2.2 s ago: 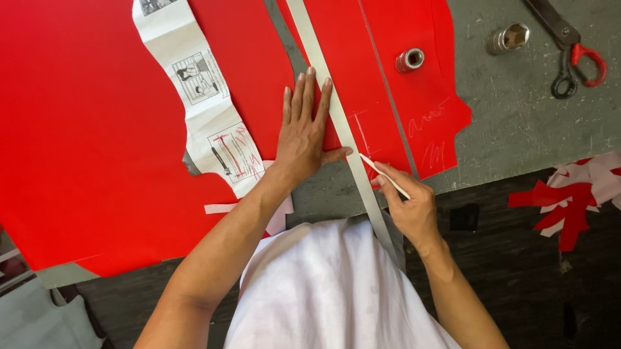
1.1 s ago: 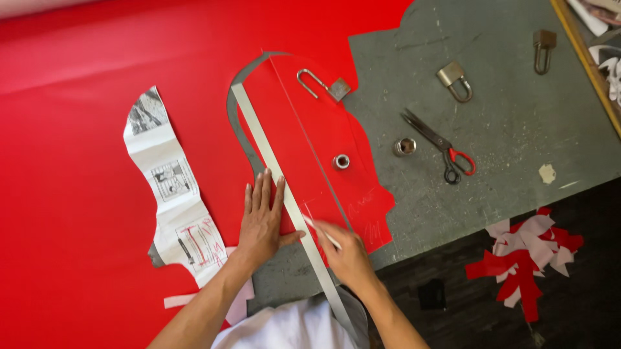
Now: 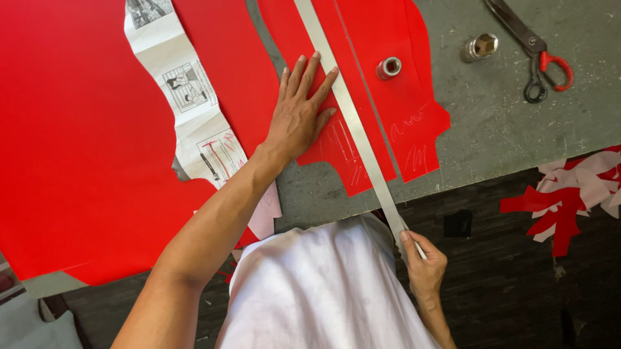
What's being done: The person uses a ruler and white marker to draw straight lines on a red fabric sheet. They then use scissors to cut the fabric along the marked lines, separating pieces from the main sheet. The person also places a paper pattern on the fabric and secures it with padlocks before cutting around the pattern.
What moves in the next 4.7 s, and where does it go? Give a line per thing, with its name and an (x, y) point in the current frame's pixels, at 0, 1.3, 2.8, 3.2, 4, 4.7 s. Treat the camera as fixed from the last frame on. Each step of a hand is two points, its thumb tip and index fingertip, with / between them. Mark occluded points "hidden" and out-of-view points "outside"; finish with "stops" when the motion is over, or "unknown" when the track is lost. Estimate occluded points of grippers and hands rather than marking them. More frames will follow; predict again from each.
long metal ruler: (345, 103) (349, 102) (350, 97) (349, 92) (347, 93) (539, 23)
white marking pencil: (418, 248) (421, 249) (372, 176) (359, 143) (422, 228) (576, 168)
left hand: (334, 110)/(337, 67) (337, 110)/(342, 70) (336, 113)/(342, 70) (338, 112)/(343, 70) (335, 110)/(343, 67) (245, 132)/(219, 111)
right hand: (404, 236)/(405, 229) (407, 237)/(406, 232) (369, 178)/(366, 156) (359, 157)/(357, 137) (419, 233)/(416, 220) (563, 177)/(566, 166)

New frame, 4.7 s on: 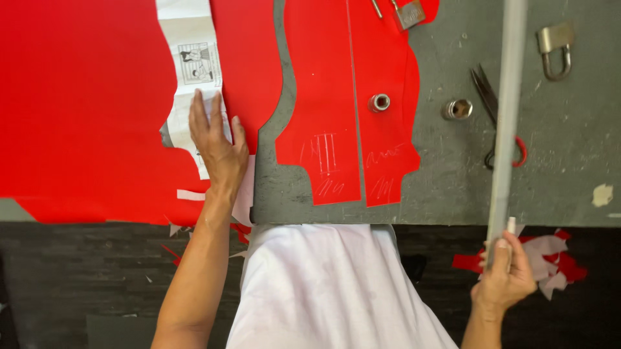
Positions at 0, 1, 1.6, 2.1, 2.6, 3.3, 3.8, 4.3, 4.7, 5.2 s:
long metal ruler: (508, 107) outside outside outside stops
white marking pencil: (510, 236) (616, 182) outside outside outside hidden hidden hidden outside outside
printed paper pattern: (196, 68) (200, 66) (212, 72) (345, 61) outside outside outside hidden hidden hidden
large red fabric sheet: (92, 87) (92, 87) (92, 87) (92, 87) (92, 87) (92, 87) (92, 87) (92, 87) (92, 87) (179, 23)
left hand: (236, 120)/(218, 93) (218, 96)/(178, 70) (214, 91)/(185, 73) (422, 26)/outside outside (603, 118)/(586, 77) (609, 121)/(599, 91) (429, 137)/(428, 114) (205, 167)/(184, 155) (228, 176)/(197, 165)
right hand: (499, 241)/(503, 232) (588, 178)/(613, 168) (617, 127)/outside outside outside outside unknown

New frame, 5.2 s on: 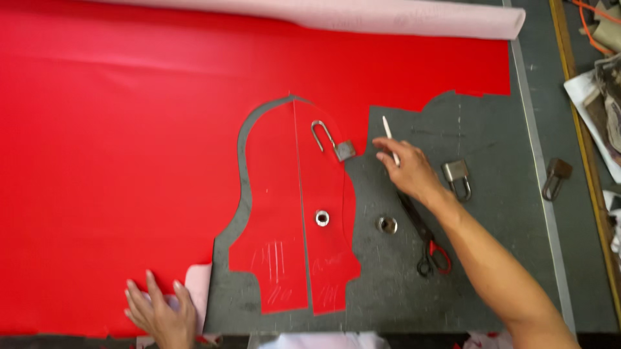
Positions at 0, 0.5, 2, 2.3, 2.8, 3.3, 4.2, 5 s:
white marking pencil: (391, 141) (375, 139) hidden (327, 136) (358, 156) (344, 197) (322, 225) (376, 255)
large red fabric sheet: (155, 155) (127, 210) (142, 182) (159, 176) stops
wide red fabric piece: (274, 208) (274, 208) (274, 208) (274, 208) (274, 208) (274, 208) (274, 208) (308, 227)
narrow red fabric piece: (322, 202) (322, 202) (322, 202) (322, 202) (322, 202) (342, 189) (162, 202) (154, 211)
open silver padlock: (336, 143) (336, 143) (336, 143) (320, 135) (386, 157) stops
left hand: (180, 283)/(150, 272) (269, 331)/(264, 314) (244, 273)/(216, 260) (306, 268)/(294, 244) (323, 279)/(309, 249) (319, 272)/(311, 248) (176, 278)/(211, 267) (189, 263)/(180, 234)
right hand: (379, 159)/(376, 144) (364, 152)/(360, 140) unknown

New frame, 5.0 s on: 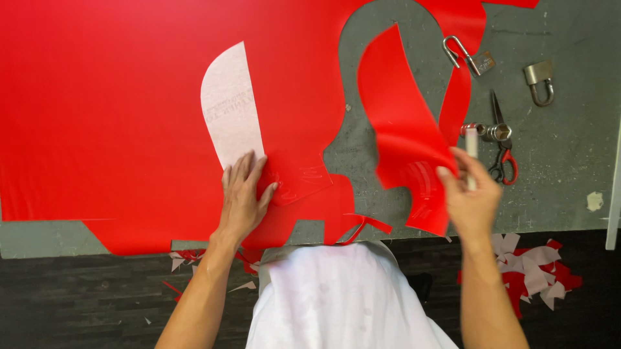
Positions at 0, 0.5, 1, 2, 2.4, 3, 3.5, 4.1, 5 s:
white marking pencil: (472, 157) (532, 181) (394, 42) (301, 163) (353, 172) (345, 171) stops
wide red fabric piece: (406, 131) (447, 198) (323, 138) (299, 93) (296, 94) (297, 91) (294, 102) stops
narrow red fabric piece: (236, 131) (247, 144) (248, 140) (224, 95) (224, 95) (224, 95) (224, 95) (230, 110) (229, 103)
left hand: (273, 183)/(261, 156) (266, 177)/(259, 151) (272, 181)/(255, 148) (295, 158)/(293, 117) (297, 155)/(292, 115) (295, 157)/(290, 115) (290, 154)/(286, 113) (252, 140)/(236, 105) (250, 147)/(235, 110)
right hand: (438, 171)/(451, 150) (482, 200)/(502, 170) (372, 65)/(374, 39) (297, 193)/(295, 169) (334, 196)/(338, 186) (320, 203)/(333, 194) (322, 201)/(334, 192) (329, 194)/(333, 192) (329, 195)/(334, 192)

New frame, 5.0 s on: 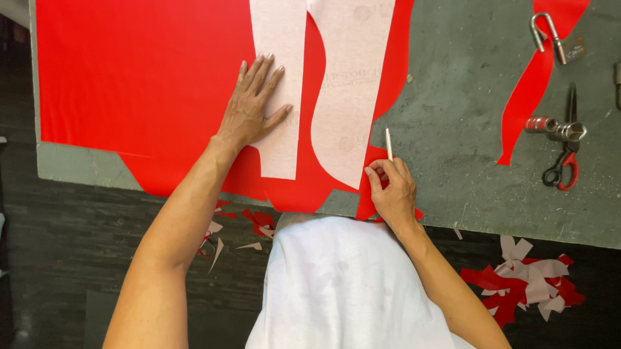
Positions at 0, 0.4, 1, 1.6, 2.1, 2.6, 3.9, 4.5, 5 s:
white marking pencil: (389, 145) (389, 146) (389, 145) (389, 146) (389, 146) (390, 149) outside (358, 51) (558, 80)
narrow red fabric piece: (279, 53) (279, 61) (273, 59) (274, 66) stops
closed brass padlock: (617, 85) (617, 85) (617, 85) (617, 85) (617, 85) (617, 85) outside (360, 60) (356, 67)
left hand: (293, 106)/(285, 63) (293, 109)/(284, 66) (305, 117)/(296, 75) (331, 139)/(333, 90) (331, 140)/(333, 90) (329, 139)/(332, 90) stops
right hand: (367, 171)/(373, 169) (367, 171)/(373, 169) (367, 170)/(373, 169) (359, 176)/(374, 172) (358, 177)/(373, 171) (368, 176)/(380, 167) outside (366, 88)/(351, 59) (516, 100)/(529, 83)

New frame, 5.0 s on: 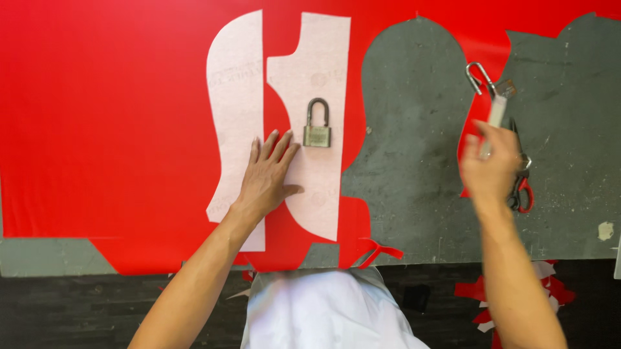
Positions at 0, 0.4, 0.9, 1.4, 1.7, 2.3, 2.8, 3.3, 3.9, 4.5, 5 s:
white marking pencil: (495, 121) (528, 140) (506, 141) (507, 145) (490, 105) (315, 35) (297, 168) (519, 69) (516, 86) (348, 174) (409, 194)
narrow metal socket: (491, 158) (491, 158) (490, 156) (494, 154) (468, 112) (316, 58) (323, 55) (323, 55) (323, 55) (323, 55) hidden
wide metal socket: (523, 162) (523, 162) (503, 165) (508, 164) (490, 121) hidden hidden (325, 189) (325, 189) (298, 141) (330, 22)
open silver padlock: (492, 84) (492, 84) (492, 84) (492, 84) (492, 84) (492, 84) (492, 84) (492, 84) (487, 79) (327, 183) (325, 184)
left hand: (300, 192)/(296, 142) (302, 197)/(302, 164) (311, 211)/(301, 178) (312, 211)/(302, 178) (312, 210)/(303, 177) (305, 215)/(294, 182) (307, 225)/(282, 180) (308, 215)/(291, 175) (328, 206)/(312, 167) (311, 152)/(296, 129) (343, 33)/(329, 15)
right hand: (464, 140)/(472, 125) (494, 150)/(512, 140) (484, 162)/(495, 154) (485, 159)/(497, 151) (459, 120)/(471, 106) (300, 72)/(302, 42) (285, 203)/(293, 172) (477, 88)/(500, 68) (485, 95)/(493, 86) (318, 199)/(337, 181) (382, 207)/(400, 188)

